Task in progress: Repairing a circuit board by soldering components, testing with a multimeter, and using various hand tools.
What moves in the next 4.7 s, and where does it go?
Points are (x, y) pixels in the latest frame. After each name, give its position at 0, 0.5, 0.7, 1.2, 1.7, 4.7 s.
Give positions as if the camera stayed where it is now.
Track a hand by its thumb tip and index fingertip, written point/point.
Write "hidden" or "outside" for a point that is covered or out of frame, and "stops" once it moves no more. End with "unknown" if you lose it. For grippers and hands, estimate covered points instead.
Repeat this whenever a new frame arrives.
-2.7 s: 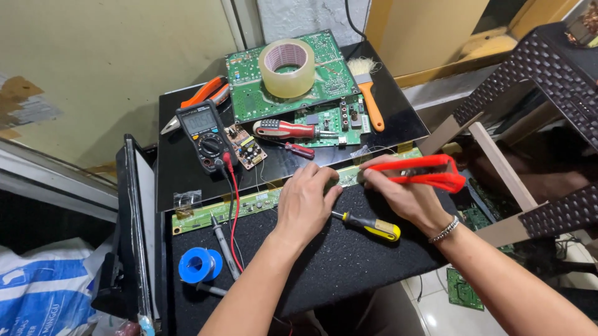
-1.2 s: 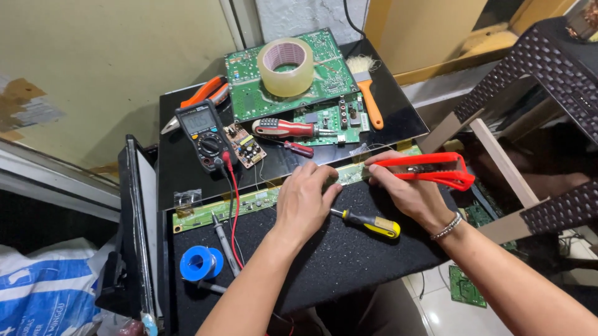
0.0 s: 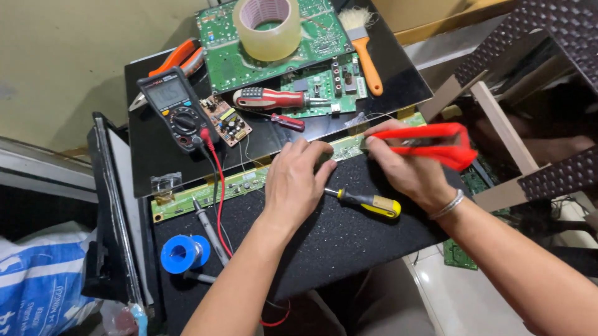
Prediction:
red utility knife: (424, 143) (417, 148) (425, 141) (444, 152) (475, 157) (283, 128)
orange-handled paintbrush: (363, 49) (363, 49) (363, 49) (363, 49) (363, 49) (440, 152)
left hand: (333, 163)/(329, 152) (332, 164)/(329, 152) (333, 164)/(330, 153) (337, 163)/(332, 154) (342, 145)/(335, 146) outside
right hand: (364, 144)/(359, 136) (359, 147)/(351, 138) (368, 142)/(361, 134) (378, 138)/(370, 128) (398, 122)/(393, 110) (462, 155)/(470, 145)

